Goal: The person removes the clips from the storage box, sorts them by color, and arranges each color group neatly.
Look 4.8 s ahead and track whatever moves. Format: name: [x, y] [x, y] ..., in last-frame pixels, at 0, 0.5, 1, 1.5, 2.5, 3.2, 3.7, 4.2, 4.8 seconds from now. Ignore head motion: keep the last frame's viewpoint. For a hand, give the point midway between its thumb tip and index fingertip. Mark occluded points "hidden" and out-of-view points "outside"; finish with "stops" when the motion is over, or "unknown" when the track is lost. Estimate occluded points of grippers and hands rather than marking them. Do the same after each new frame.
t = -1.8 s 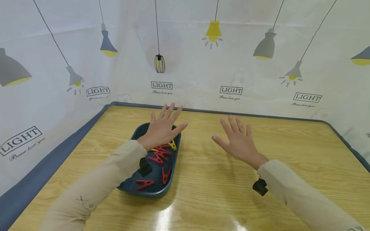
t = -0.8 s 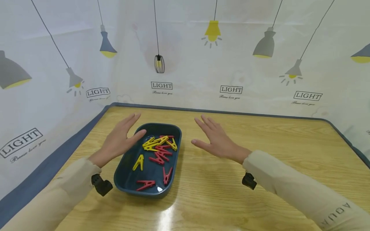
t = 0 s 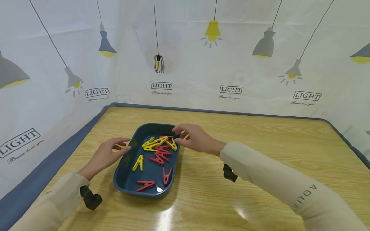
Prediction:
red clothespin: [157, 160] [157, 160] [157, 160] [157, 160] [152, 160] [150, 163] [150, 162] [149, 160] [171, 134]
right hand: [175, 135] [163, 135] [155, 142] [151, 153] [151, 156] [151, 157] [154, 157] [155, 156] [177, 136]

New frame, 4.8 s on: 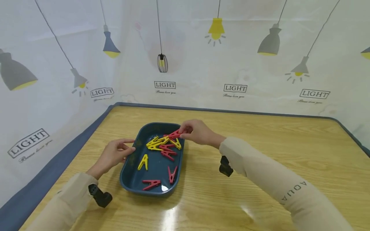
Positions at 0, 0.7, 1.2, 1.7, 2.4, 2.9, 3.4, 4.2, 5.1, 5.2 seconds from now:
red clothespin: [175, 135] [200, 136] [198, 141] [198, 142] [197, 142] [196, 142] [195, 143] [194, 144] hidden hidden
right hand: [180, 136] [202, 136] [201, 143] [201, 137] [201, 138] [198, 140] [197, 142] [196, 143] [184, 144] [180, 145]

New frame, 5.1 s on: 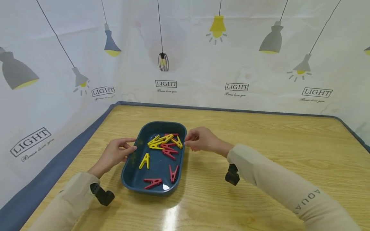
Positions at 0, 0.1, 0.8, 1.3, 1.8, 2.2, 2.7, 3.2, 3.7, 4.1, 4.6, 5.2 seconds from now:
red clothespin: [153, 183] [153, 183] [153, 183] [153, 183] [153, 183] [152, 183] [152, 183] [153, 176] [163, 158] [186, 136] [206, 137] [210, 144]
right hand: [186, 143] [181, 144] [154, 162] [148, 172] [151, 177] [151, 179] [151, 181] [150, 172] [159, 155] [180, 135] [202, 133] [207, 139]

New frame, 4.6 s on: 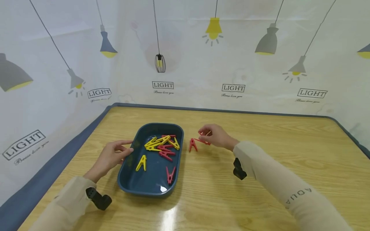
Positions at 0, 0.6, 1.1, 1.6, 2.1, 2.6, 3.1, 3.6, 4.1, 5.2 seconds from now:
red clothespin: [204, 138] [207, 145] stops
right hand: [199, 134] [204, 140] [204, 141] [208, 145] [208, 143] [210, 140] [210, 141] [207, 140] [206, 139] [207, 143]

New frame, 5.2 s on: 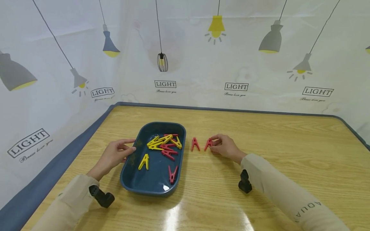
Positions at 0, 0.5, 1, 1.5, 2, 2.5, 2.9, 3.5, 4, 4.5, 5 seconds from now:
red clothespin: [168, 153] [168, 153] [168, 153] [168, 153] [168, 153] [168, 153] [168, 153] [168, 153] [165, 156] [163, 160] [163, 160]
right hand: [209, 142] [209, 143] [211, 138] [202, 135] [178, 138] [164, 143] [161, 148] [161, 149] [161, 152] [160, 156] [159, 156]

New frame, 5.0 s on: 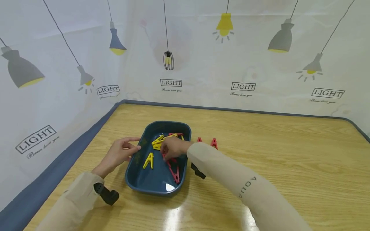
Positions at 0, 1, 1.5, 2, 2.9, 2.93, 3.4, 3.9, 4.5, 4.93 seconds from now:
red clothespin: [168, 159] [169, 160] [168, 156] [179, 151] [227, 139] [228, 139] [230, 145] [227, 145] stops
right hand: [164, 155] [165, 155] [165, 150] [177, 143] [224, 132] [225, 132] [228, 136] [224, 138] [224, 138] [226, 141]

